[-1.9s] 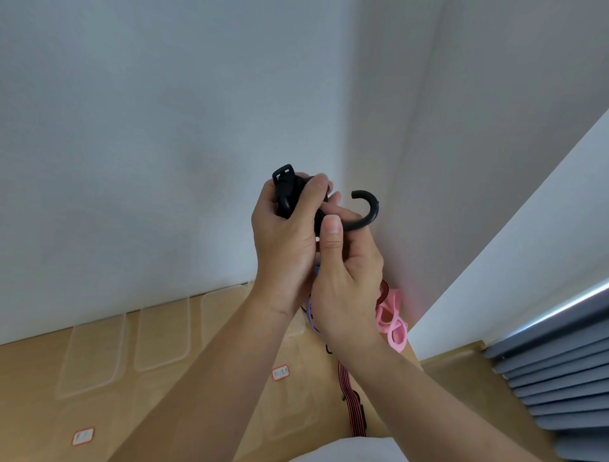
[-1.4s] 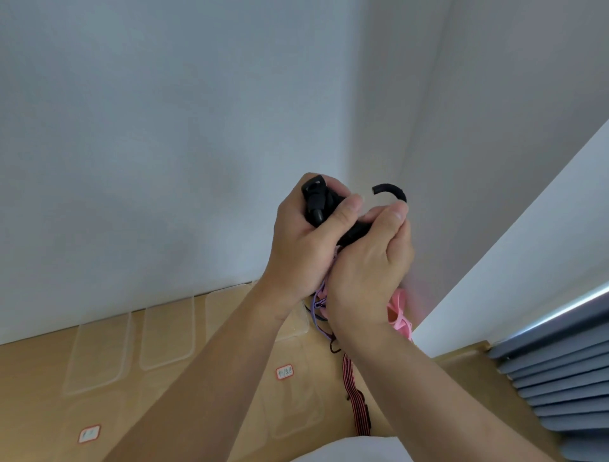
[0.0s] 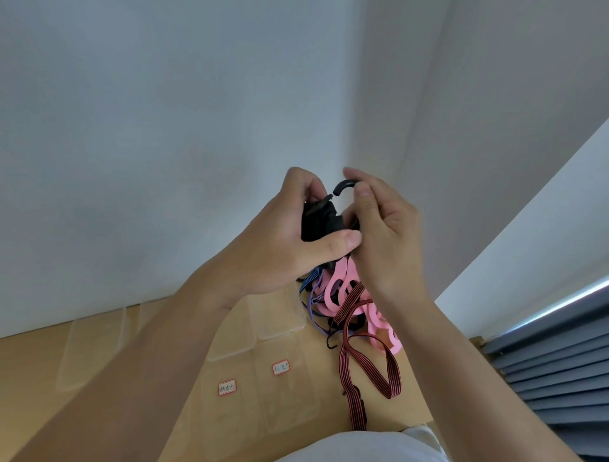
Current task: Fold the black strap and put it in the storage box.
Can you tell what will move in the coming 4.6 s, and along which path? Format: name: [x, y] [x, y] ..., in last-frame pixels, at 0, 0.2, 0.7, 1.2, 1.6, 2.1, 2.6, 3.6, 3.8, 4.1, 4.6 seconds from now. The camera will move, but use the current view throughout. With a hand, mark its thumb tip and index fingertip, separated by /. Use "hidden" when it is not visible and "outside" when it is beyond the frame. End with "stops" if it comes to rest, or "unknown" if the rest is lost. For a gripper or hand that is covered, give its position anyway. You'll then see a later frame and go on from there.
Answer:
black strap with hooks: [323, 218] [320, 225] [304, 246] [293, 249] [285, 244] [308, 216] [318, 229] [349, 210] [352, 210] [345, 212] [334, 217]
left hand: [360, 234]/[327, 202] [332, 254]/[333, 144] [307, 266]/[334, 135] [307, 261]/[321, 169] [307, 257]/[303, 172] [348, 243]/[306, 175] [355, 216]/[322, 165] [348, 222]/[332, 203] [344, 216]/[333, 198] [320, 210]/[323, 185] [312, 201]/[319, 187]
right hand: [366, 186]/[342, 173] [350, 186]/[321, 178] [332, 198]/[304, 218] [318, 202]/[298, 231] [310, 217]/[282, 213] [342, 187]/[323, 204] [355, 175]/[327, 212] [367, 163]/[350, 171] [363, 159]/[366, 181] [370, 163]/[335, 164] [337, 183]/[322, 187]

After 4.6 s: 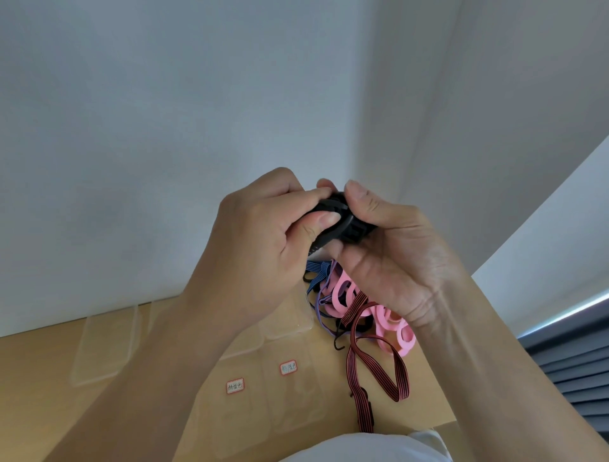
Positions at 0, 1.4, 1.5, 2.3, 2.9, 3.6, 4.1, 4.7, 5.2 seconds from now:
black strap with hooks: [341, 220] [339, 235] [342, 234] [365, 285] [279, 419] outside outside [63, 367] [100, 332]
left hand: [320, 204]/[326, 190] [321, 252]/[308, 204] [325, 252]/[312, 208] [365, 307]/[332, 262] [296, 453]/[264, 414] outside outside [57, 366]/[64, 355] [84, 335]/[89, 327]
right hand: [344, 187]/[329, 191] [350, 199]/[341, 207] [352, 200]/[346, 207] [404, 264]/[372, 293] [293, 404]/[274, 415] outside outside [53, 383]/[55, 360] [85, 345]/[101, 334]

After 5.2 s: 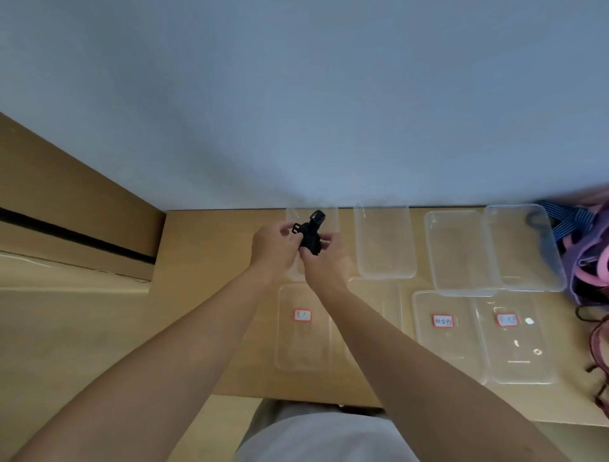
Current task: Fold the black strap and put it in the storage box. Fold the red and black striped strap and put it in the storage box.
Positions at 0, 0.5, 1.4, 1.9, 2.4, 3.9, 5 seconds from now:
red and black striped strap: [600, 362] [600, 362] [600, 362] [600, 362] [600, 362] outside outside
left hand: [297, 233]/[294, 224] [289, 235]/[292, 220] [334, 234]/[329, 207] [528, 357]/[510, 302] [591, 425]/[567, 395] outside outside
right hand: [306, 246]/[317, 236] [301, 239]/[312, 236] [363, 232]/[381, 218] [578, 384]/[590, 365] outside outside outside

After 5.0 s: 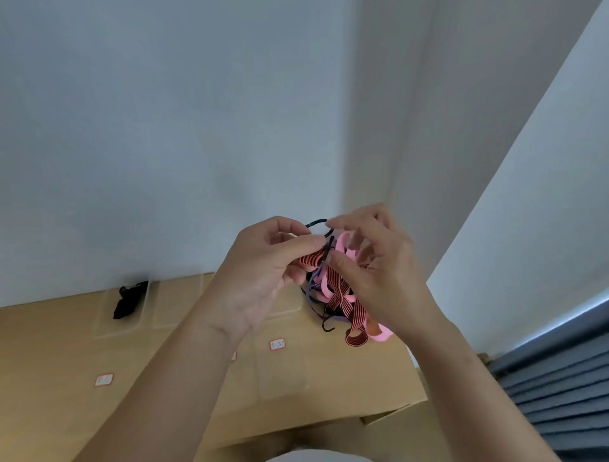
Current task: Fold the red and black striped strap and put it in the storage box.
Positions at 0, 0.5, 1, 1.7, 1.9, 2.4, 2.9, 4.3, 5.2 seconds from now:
red and black striped strap: [328, 269] [317, 247] [302, 233] [346, 230] [347, 220] [310, 177] [304, 176] [323, 201] [329, 193]
left hand: [320, 241]/[310, 240] [293, 208]/[296, 212] [246, 213]/[258, 205] [318, 227]/[320, 225] [323, 211]/[327, 211] [289, 165]/[293, 165] [291, 164]/[283, 141] [296, 169]/[299, 164] [313, 170]/[308, 158]
right hand: [327, 251]/[329, 229] [300, 233]/[294, 233] [282, 226]/[271, 213] [332, 165]/[320, 189] [344, 150]/[315, 177] [306, 179]/[298, 199] [311, 177]/[300, 200] [317, 180]/[310, 169] [326, 159]/[315, 150]

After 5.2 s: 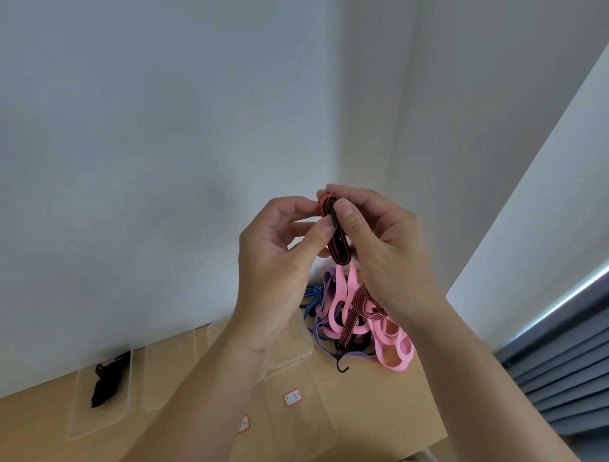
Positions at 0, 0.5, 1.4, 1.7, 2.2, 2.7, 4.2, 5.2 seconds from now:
red and black striped strap: [336, 231] [317, 216] [339, 200] [340, 189] [364, 248] [381, 252] [381, 244] [377, 256]
left hand: [331, 220]/[323, 208] [307, 212]/[303, 187] [311, 207]/[302, 202] [305, 198]/[297, 198] [355, 232]/[348, 250] [373, 241]/[372, 203] [351, 247]/[374, 236] [370, 267]/[369, 252]
right hand: [343, 206]/[328, 196] [330, 223]/[319, 209] [380, 196]/[363, 192] [388, 189]/[367, 179] [376, 195]/[360, 201] [374, 202]/[360, 221] [361, 229]/[381, 224] [365, 215]/[380, 268]

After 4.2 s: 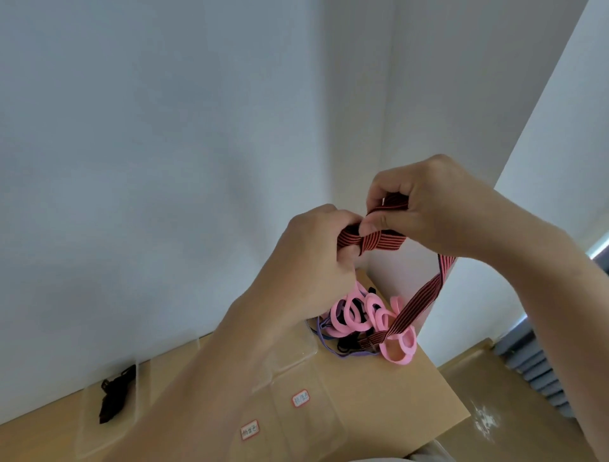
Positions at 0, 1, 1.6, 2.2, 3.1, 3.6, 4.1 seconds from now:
red and black striped strap: [375, 238] [372, 250] [342, 208] [347, 212] [333, 230] [340, 231] [363, 234]
left hand: [347, 244]/[368, 232] [366, 261]/[364, 246] [330, 216]/[338, 223] [332, 219]/[327, 196] [333, 232]/[340, 233] [335, 229]/[347, 234] [363, 238]/[357, 228]
right hand: [354, 225]/[373, 219] [357, 211]/[376, 261] [359, 209]/[353, 252] [386, 186]/[344, 255] [355, 214]/[336, 275] [380, 203]/[337, 272] [385, 203]/[353, 272]

